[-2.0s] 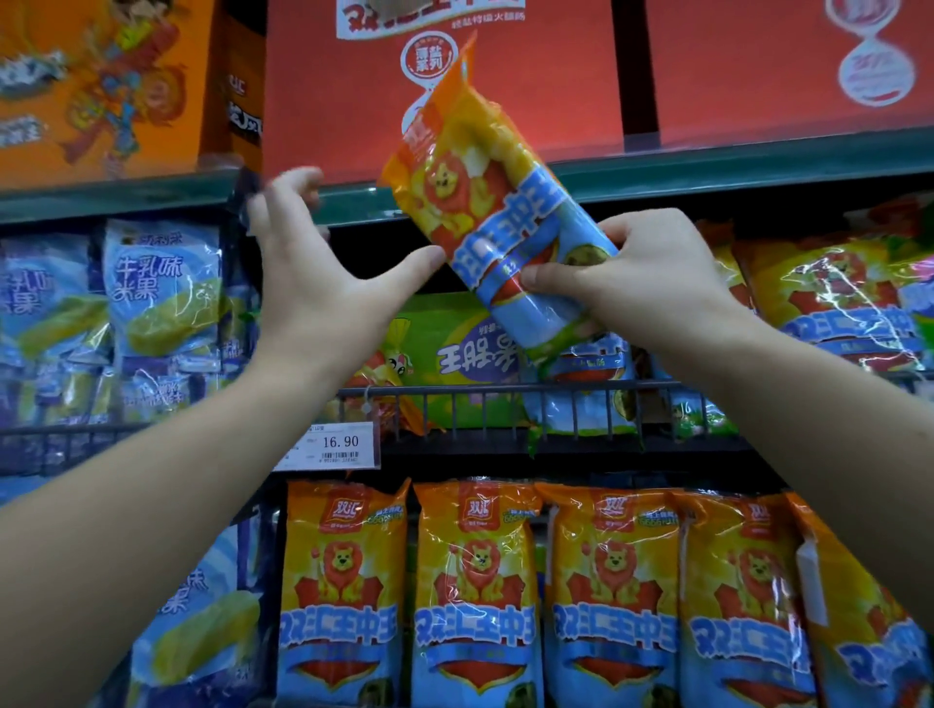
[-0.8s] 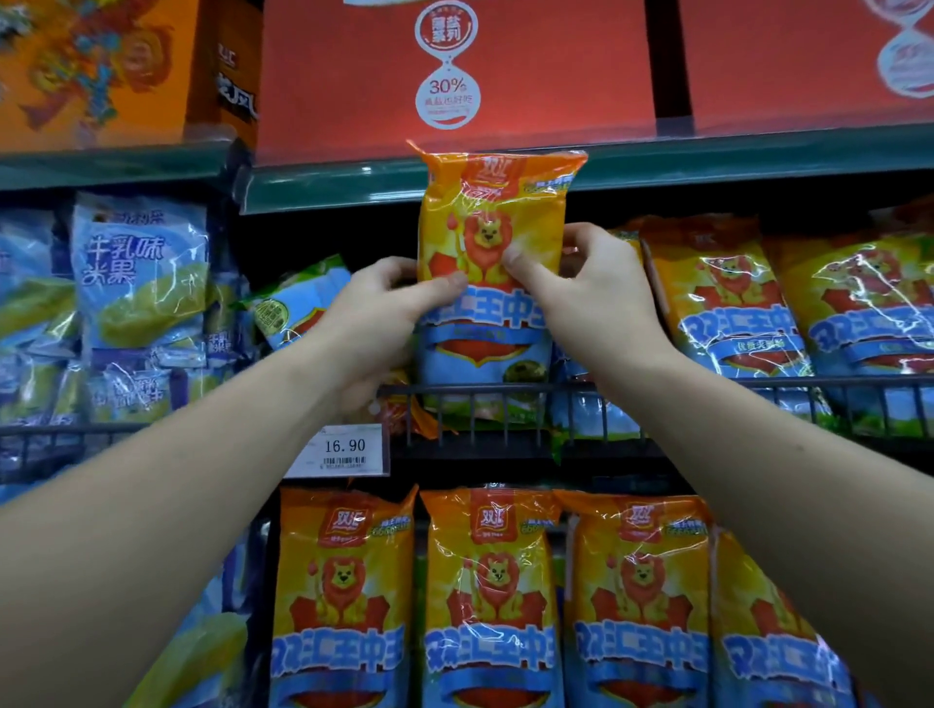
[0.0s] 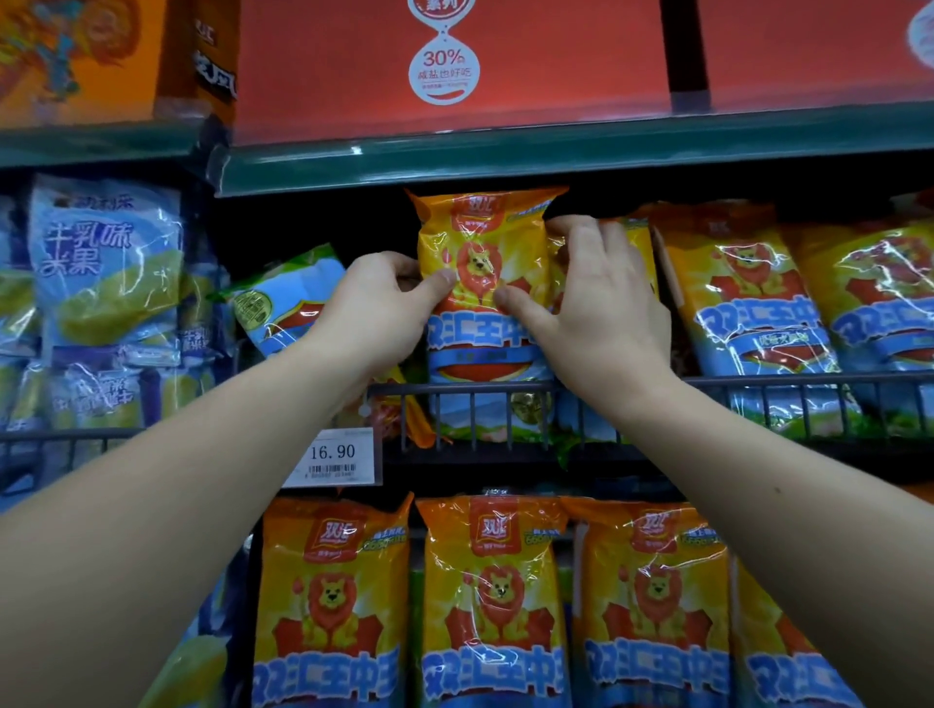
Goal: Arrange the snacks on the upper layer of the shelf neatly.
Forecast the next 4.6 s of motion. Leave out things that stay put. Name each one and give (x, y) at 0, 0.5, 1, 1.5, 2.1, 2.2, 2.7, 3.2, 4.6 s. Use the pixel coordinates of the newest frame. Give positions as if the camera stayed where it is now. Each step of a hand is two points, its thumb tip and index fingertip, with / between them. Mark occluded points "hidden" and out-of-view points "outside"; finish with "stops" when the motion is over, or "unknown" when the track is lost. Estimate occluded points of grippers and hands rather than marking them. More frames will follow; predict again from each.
orange and blue lion sausage pack: (486, 309) (481, 305) (470, 294) stops
orange and blue lion sausage pack: (309, 318) (309, 318) (322, 351) (287, 343) (212, 306) (194, 285) (107, 196) (92, 155) (209, 287)
left hand: (454, 261)/(443, 271) (396, 246)/(385, 235) (330, 353)/(388, 303) (337, 340)/(378, 315) (270, 283)/(284, 228) (249, 271)/(241, 213) (205, 209)/(185, 193) (262, 192)/(240, 193) (298, 316)/(311, 277)
right hand: (499, 281)/(551, 214) (514, 278)/(561, 226) (521, 277)/(561, 219) (439, 350)/(443, 303) (421, 337)/(432, 291) (419, 328)/(432, 290) (335, 299)/(376, 241) (283, 208)/(306, 193) (336, 283)/(352, 232)

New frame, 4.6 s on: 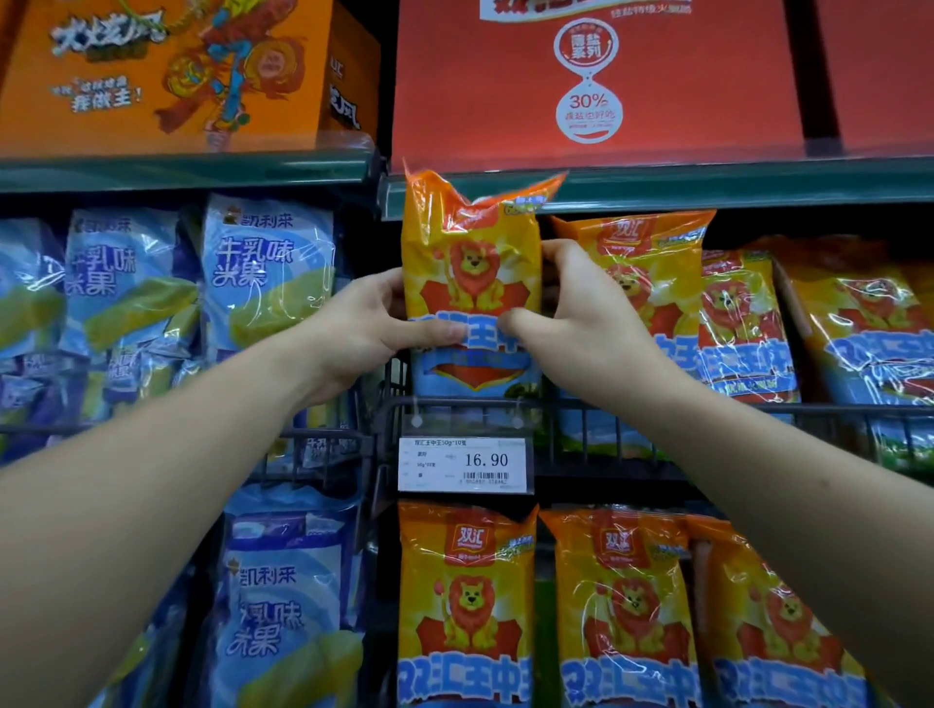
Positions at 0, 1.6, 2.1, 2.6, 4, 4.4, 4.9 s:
orange and blue lion sausage pack: (647, 314) (647, 314) (647, 314) (647, 314) (644, 339) (614, 330) (592, 340)
orange and blue lion sausage pack: (471, 307) (475, 347) stops
left hand: (464, 332)/(460, 296) (465, 284)/(464, 315) unknown
right hand: (500, 303)/(516, 257) (502, 282)/(536, 244) (506, 285)/(521, 233) (504, 282)/(529, 228) (638, 387)/(649, 311) (571, 344)/(594, 259) (532, 357)/(568, 257)

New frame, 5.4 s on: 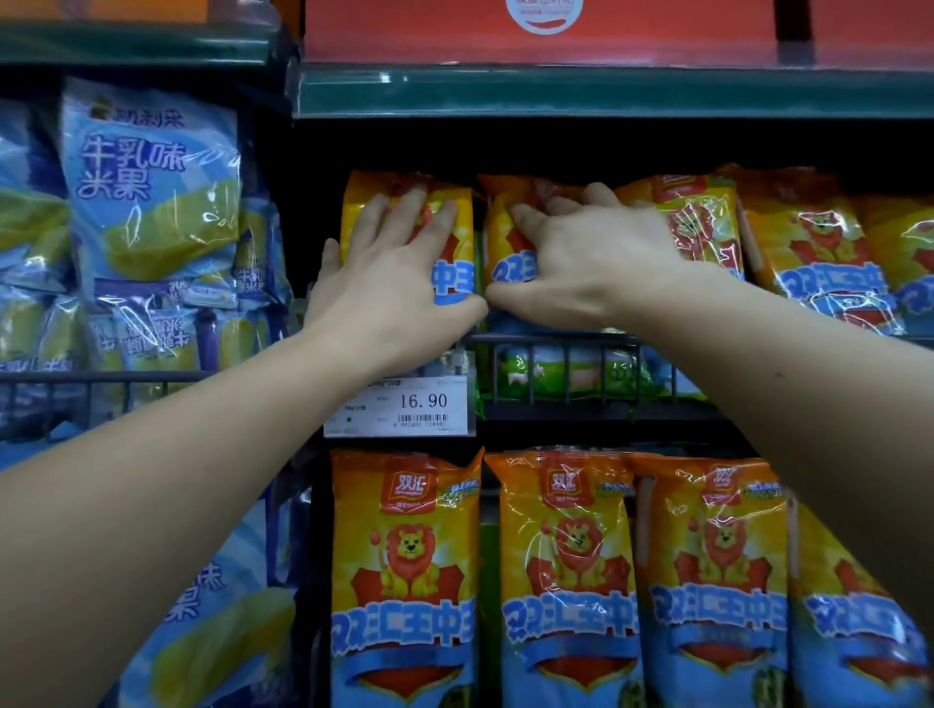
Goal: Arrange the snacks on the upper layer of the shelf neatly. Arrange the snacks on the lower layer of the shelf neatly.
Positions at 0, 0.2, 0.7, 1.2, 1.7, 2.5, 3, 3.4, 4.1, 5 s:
orange and blue lion sausage pack: (552, 292) (549, 291) (556, 277) (566, 284) (558, 289) (536, 281) stops
orange and blue lion sausage pack: (409, 285) (407, 283) (388, 279) (388, 279) (388, 279) (388, 279) (388, 279) (388, 279) (388, 279) hidden
left hand: (480, 293)/(449, 189) (476, 294)/(449, 189) (516, 296)/(489, 195) (624, 271)/(588, 187) (646, 283)/(581, 192) (707, 268)/(656, 168) (798, 294)/(743, 194) (815, 312)/(736, 199) (832, 307)/(788, 213) outside
right hand: (480, 282)/(513, 201) (490, 277)/(518, 196) (547, 302)/(550, 224) (661, 263)/(654, 177) (642, 257)/(648, 177) (735, 261)/(746, 161) (795, 276)/(797, 197) (789, 271)/(803, 196) (912, 292)/(896, 228) outside

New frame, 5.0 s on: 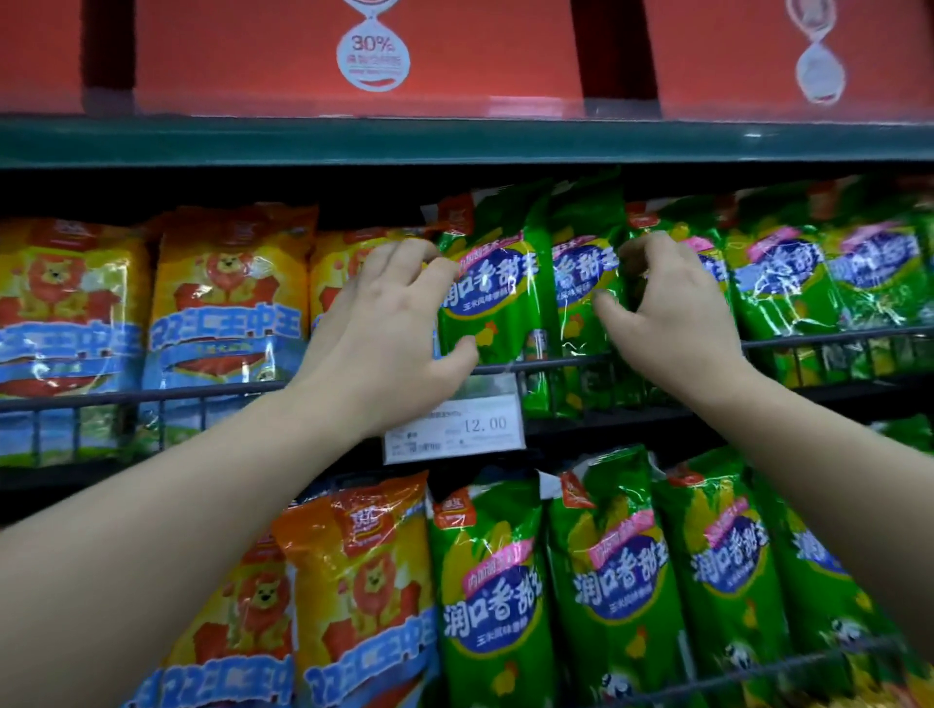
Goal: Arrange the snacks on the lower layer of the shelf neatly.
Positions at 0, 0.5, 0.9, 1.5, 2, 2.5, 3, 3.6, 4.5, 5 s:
green corn sausage pack: (489, 299) (504, 304) (491, 302) (486, 299) (483, 299) (467, 306) (466, 304) (461, 304) (468, 303) (471, 305)
left hand: (474, 330)/(454, 274) (545, 330)/(531, 267) (579, 333)/(556, 256) (576, 332)/(514, 221) (551, 332)/(501, 219) (539, 333)/(488, 221) (516, 291)/(480, 224) (480, 345)/(446, 248) (507, 360)/(490, 237) (531, 355)/(481, 241)
right hand: (594, 284)/(620, 251) (591, 289)/(620, 256) (592, 285)/(617, 263) (589, 287)/(628, 249) (562, 288)/(626, 255) (582, 292)/(645, 269) (593, 290)/(645, 261) (561, 320)/(577, 252) (622, 373)/(554, 238) (562, 325)/(550, 233)

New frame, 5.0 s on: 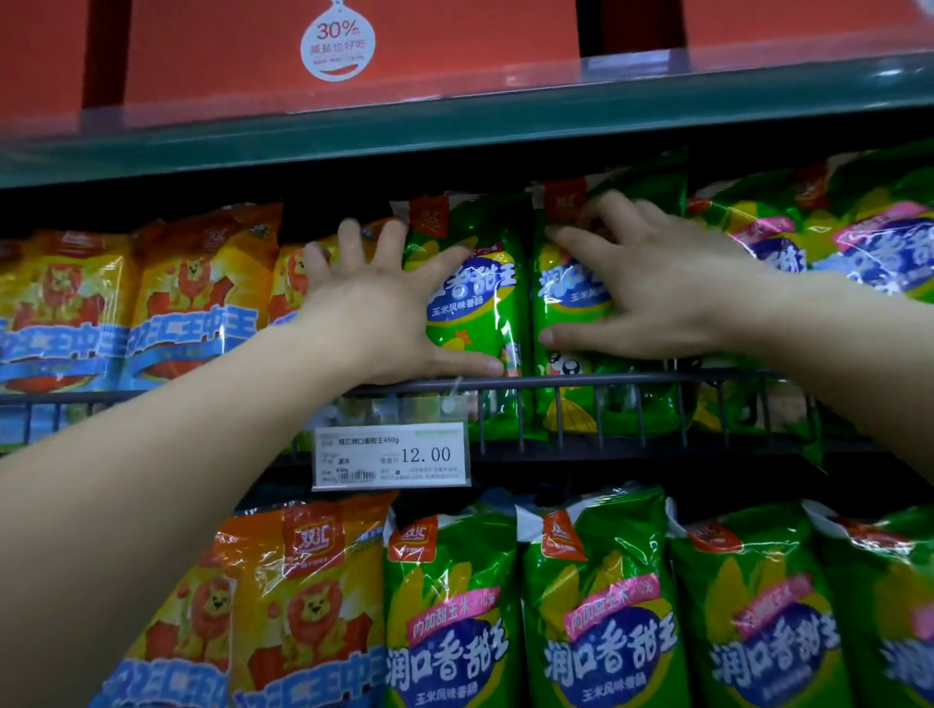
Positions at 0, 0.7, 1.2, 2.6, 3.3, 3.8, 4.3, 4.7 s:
left hand: (503, 371)/(467, 237) (531, 378)/(485, 233) (541, 347)/(504, 232) (538, 315)/(503, 221) (405, 331)/(345, 224) (402, 340)/(376, 214) (395, 345)/(375, 226) (401, 323)/(381, 218)
right hand: (540, 335)/(550, 225) (520, 295)/(541, 203) (531, 291)/(529, 218) (542, 298)/(525, 217) (430, 310)/(422, 231) (408, 331)/(419, 246) (409, 326)/(424, 240) (414, 323)/(432, 236)

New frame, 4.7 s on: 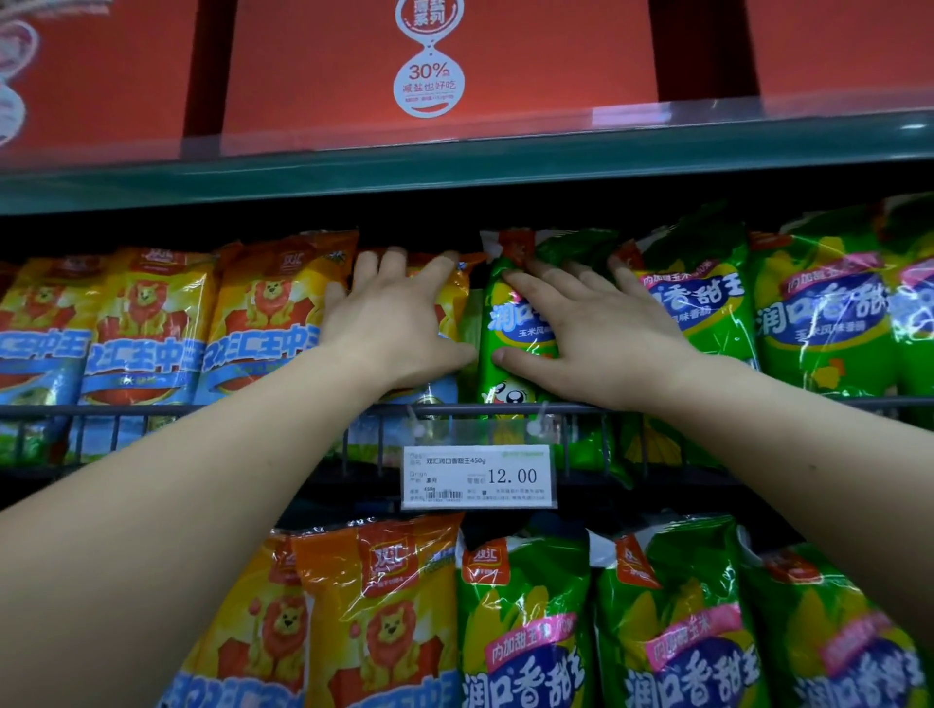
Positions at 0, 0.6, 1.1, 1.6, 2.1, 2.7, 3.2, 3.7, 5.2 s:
green corn sausage pack: (693, 321) (693, 321) (693, 321) (693, 321) (693, 321) (675, 336) (652, 336) (649, 335) (660, 337)
green corn sausage pack: (822, 321) (822, 321) (822, 321) (822, 321) (822, 321) (802, 340) (768, 336) (769, 337) (800, 342)
left hand: (470, 345)/(452, 244) (472, 260)/(457, 259) (471, 244)/(446, 260) (481, 331)/(450, 247) (612, 369)/(572, 277) (767, 360)/(740, 237) (742, 371)/(704, 232) (748, 369)/(693, 231) (777, 360)/(719, 236)
right hand: (492, 346)/(503, 262) (483, 348)/(494, 267) (480, 336)/(491, 263) (484, 349)/(487, 263) (732, 372)/(714, 298) (803, 333)/(787, 228) (728, 336)/(726, 230) (734, 327)/(709, 223) (801, 328)/(776, 239)

